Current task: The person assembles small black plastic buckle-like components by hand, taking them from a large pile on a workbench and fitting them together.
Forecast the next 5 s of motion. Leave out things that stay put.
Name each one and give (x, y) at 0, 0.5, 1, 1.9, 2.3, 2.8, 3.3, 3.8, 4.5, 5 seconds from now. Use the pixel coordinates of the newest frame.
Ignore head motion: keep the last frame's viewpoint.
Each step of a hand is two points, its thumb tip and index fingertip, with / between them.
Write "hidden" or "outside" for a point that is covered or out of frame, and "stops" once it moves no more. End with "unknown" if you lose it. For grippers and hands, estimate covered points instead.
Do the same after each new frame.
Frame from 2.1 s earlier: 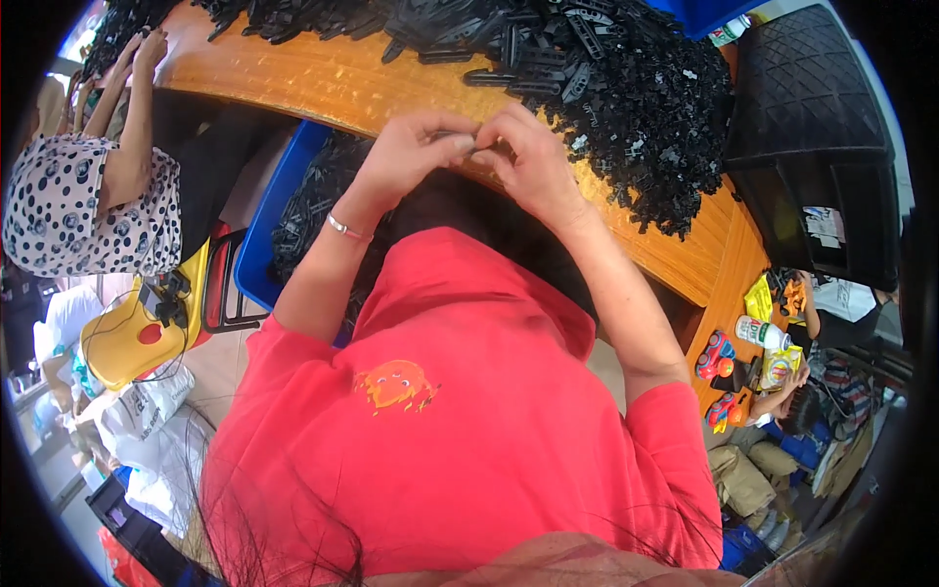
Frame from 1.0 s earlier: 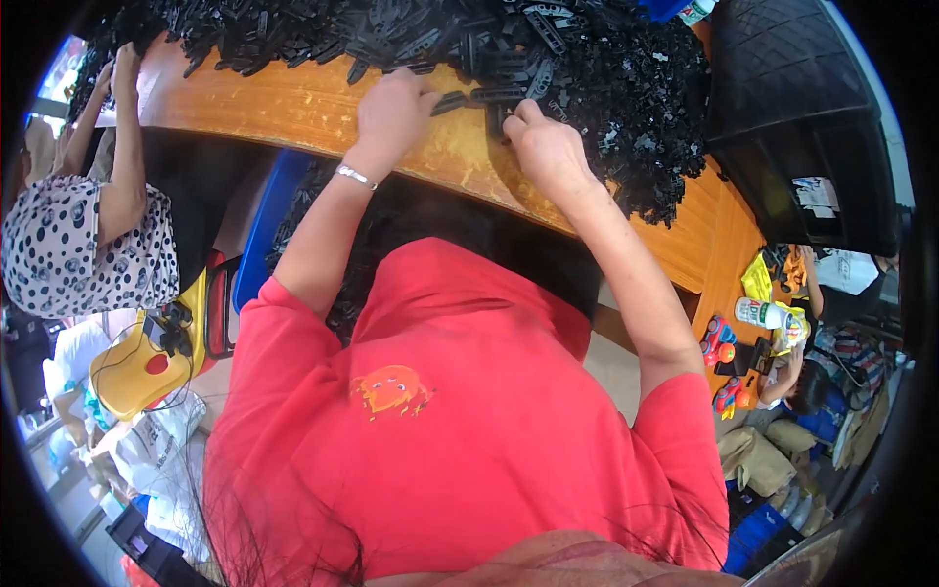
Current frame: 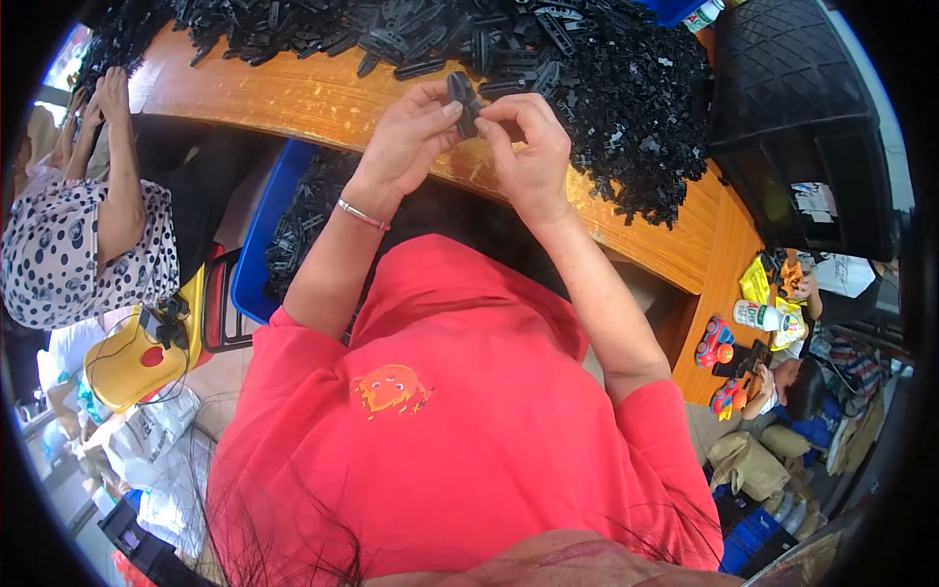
long black plastic buckle piece: (464, 104) (465, 111) (436, 150) hidden hidden hidden hidden hidden hidden hidden
long black plastic buckle piece: hidden hidden hidden (483, 97) (505, 114) (511, 115) (497, 139) (485, 167) hidden hidden
left hand: (452, 103)/(457, 88) (464, 121)/(469, 92) (446, 163)/(450, 136) (488, 115)/(476, 113) (488, 112)/(503, 110) (495, 107)/(512, 101) (497, 112)/(512, 120) (494, 176)/(503, 157) (406, 142)/(404, 131) (448, 102)/(443, 83)
right hand: (483, 119)/(490, 114) (483, 124)/(487, 117) (431, 181)/(459, 174) (547, 165)/(557, 157) (524, 132)/(529, 125) (533, 138)/(535, 132) (532, 146)/(529, 139) (498, 183)/(511, 165) (571, 147)/(561, 136) (558, 148)/(555, 139)

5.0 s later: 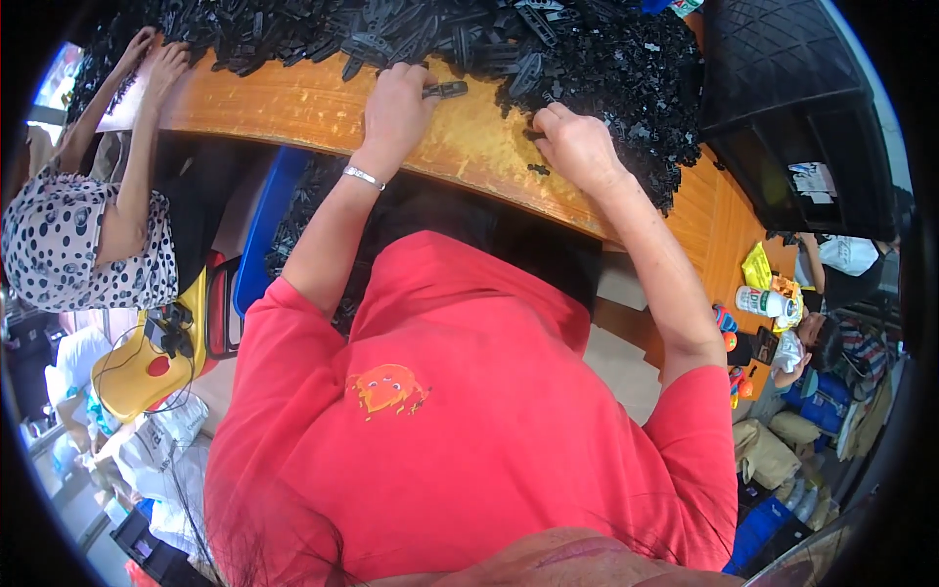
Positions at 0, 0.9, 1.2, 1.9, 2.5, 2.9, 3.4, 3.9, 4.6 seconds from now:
long black plastic buckle piece: (443, 91) (467, 125) (475, 140) hidden hidden hidden hidden hidden hidden
long black plastic buckle piece: (403, 69) (403, 69) (403, 69) (403, 69) (411, 79) (406, 100) (449, 101) (454, 112) (464, 119)
small black plastic clip: (531, 135) (488, 132) hidden hidden hidden hidden hidden hidden hidden
small black plastic clip: (538, 169) (538, 169) (538, 169) (538, 169) (521, 142) (478, 127) (465, 109) (471, 113) hidden
left hand: (435, 98)/(429, 80) (479, 137)/(481, 113) (479, 151)/(482, 131) (371, 131)/(370, 116) (406, 89)/(397, 83) (397, 104)/(389, 92) (455, 118)/(456, 92) (464, 123)/(465, 101) (460, 127)/(459, 95)
right hand: (546, 138)/(543, 130) (497, 132)/(497, 124) (482, 153)/(498, 135) (534, 143)/(537, 132) (531, 143)/(534, 133) (484, 136)/(497, 128) (473, 122)/(480, 112) (480, 124)/(485, 116) (478, 127)/(484, 119)

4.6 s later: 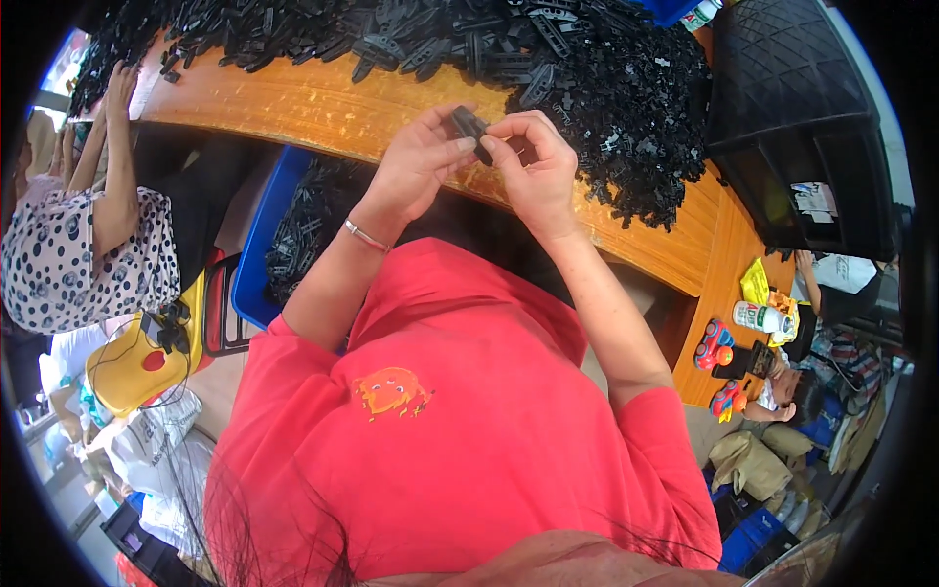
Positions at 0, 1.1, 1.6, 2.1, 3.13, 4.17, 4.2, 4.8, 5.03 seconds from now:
long black plastic buckle piece: hidden hidden (433, 65) (466, 108) (433, 151) hidden hidden hidden hidden
long black plastic buckle piece: hidden hidden hidden (446, 79) (446, 79) (460, 108) (461, 108) (462, 120) (472, 130)
left hand: (467, 141)/(467, 107) (409, 100)/(405, 81) (436, 77)/(421, 74) (451, 106)/(459, 101) (438, 168)/(444, 145) (444, 122)/(436, 109) (444, 125)/(436, 111) (466, 123)/(453, 111) (459, 122)/(468, 115)
right hand: (486, 142)/(493, 134) (520, 130)/(515, 124) (492, 134)/(502, 125) (483, 114)/(496, 112) (432, 189)/(457, 183) (487, 124)/(499, 113) (486, 127)/(501, 115) (481, 123)/(494, 119) (487, 127)/(497, 122)

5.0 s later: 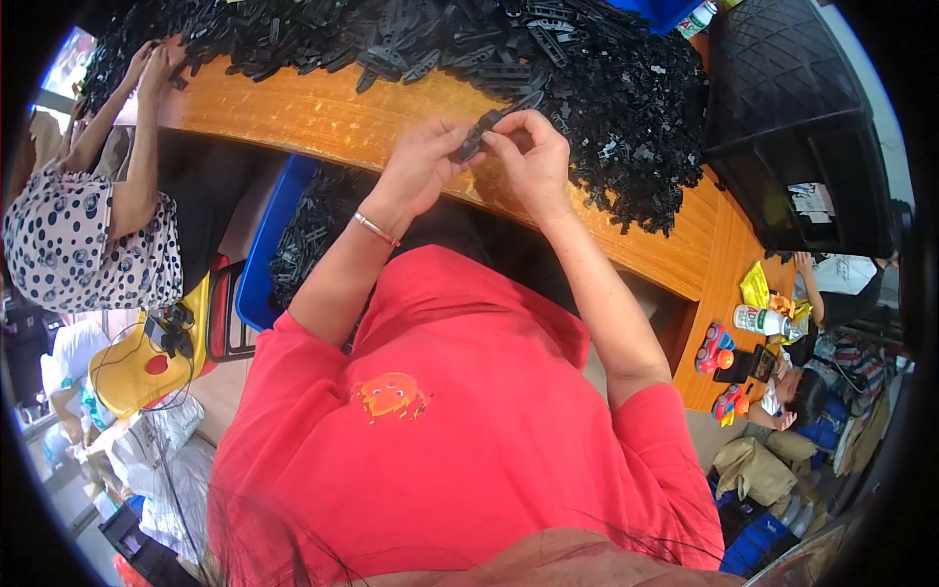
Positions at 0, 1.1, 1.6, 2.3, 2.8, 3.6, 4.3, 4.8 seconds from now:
long black plastic buckle piece: hidden hidden hidden (472, 133) (441, 121) (445, 122) (459, 137) (455, 149)
small black plastic clip: hidden hidden hidden hidden hidden (492, 142) (468, 136) hidden
left hand: (462, 129)/(471, 122) (471, 145)/(470, 124) (388, 202)/(393, 187) (469, 141)/(472, 113) (432, 113)/(447, 98) (436, 113)/(451, 100) (452, 106)/(473, 119) (465, 151)/(472, 143)
right hand: (490, 134)/(499, 129) (481, 152)/(491, 146) (475, 168)/(484, 163) (489, 142)/(491, 130) (489, 131)/(501, 119) (497, 149)/(505, 139) (485, 141)/(483, 135) (481, 159)/(482, 148)

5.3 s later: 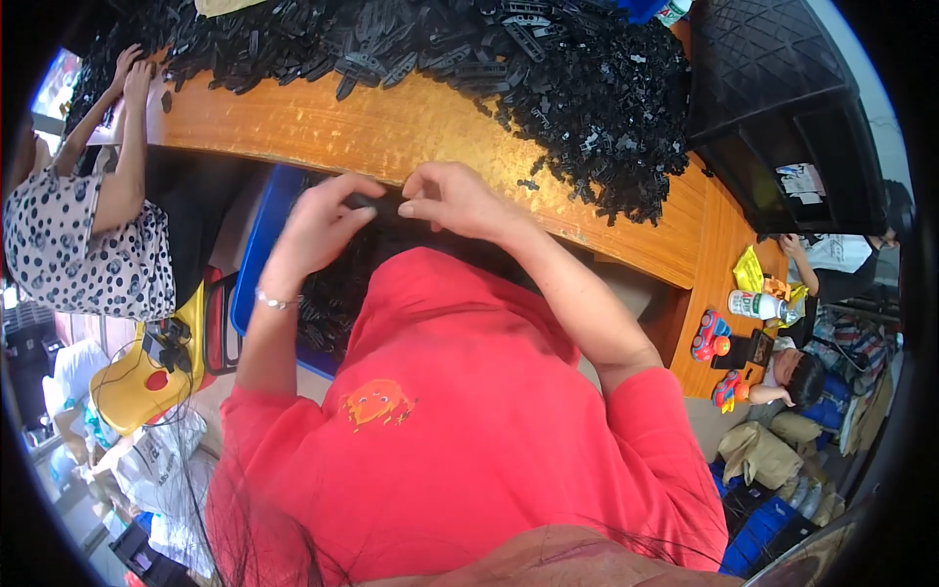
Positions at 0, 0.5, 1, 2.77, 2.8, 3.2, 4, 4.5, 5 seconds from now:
long black plastic buckle piece: hidden (483, 88) (469, 102) (460, 135) (460, 136) (451, 143) hidden hidden hidden
left hand: (367, 220)/(376, 197) (469, 98)/(473, 83) (457, 116)/(455, 96) (456, 141)/(455, 120) (457, 142)/(454, 121) (461, 160)/(458, 130) (386, 140)/(389, 118) (479, 78)/(489, 59) (444, 107)/(455, 92)
right hand: (406, 213)/(411, 201) (481, 119)/(487, 113) (489, 132)/(507, 125) (473, 146)/(477, 138) (474, 148)/(478, 140) (459, 177)/(472, 171) (528, 143)/(529, 132) (532, 156)/(527, 147) (498, 120)/(501, 111)

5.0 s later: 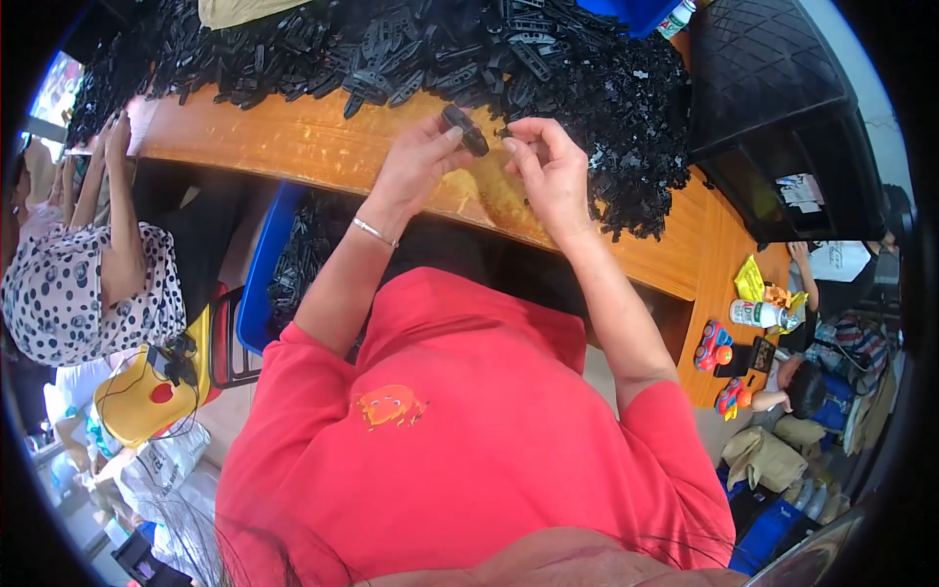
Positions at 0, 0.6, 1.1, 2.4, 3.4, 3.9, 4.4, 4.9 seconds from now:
long black plastic buckle piece: (465, 129) (488, 147) (489, 147) (451, 204) hidden hidden hidden hidden
long black plastic buckle piece: hidden hidden hidden hidden (366, 86) (369, 91) (436, 110) (456, 140)
small black plastic clip: hidden hidden hidden hidden (525, 152) (498, 156) (463, 128) (472, 144)
left hand: (454, 129)/(464, 113) (482, 148)/(488, 136) (477, 124)/(488, 127) (450, 214)/(457, 189) (366, 97)/(366, 75) (367, 95)/(369, 74) (431, 122)/(430, 97) (460, 151)/(462, 126)
right hand: (507, 144)/(511, 134) (503, 158)/(513, 153) (509, 157)/(514, 150) (465, 220)/(475, 209) (530, 158)/(531, 145) (505, 169)/(514, 157) (474, 140)/(481, 130) (484, 149)/(486, 144)

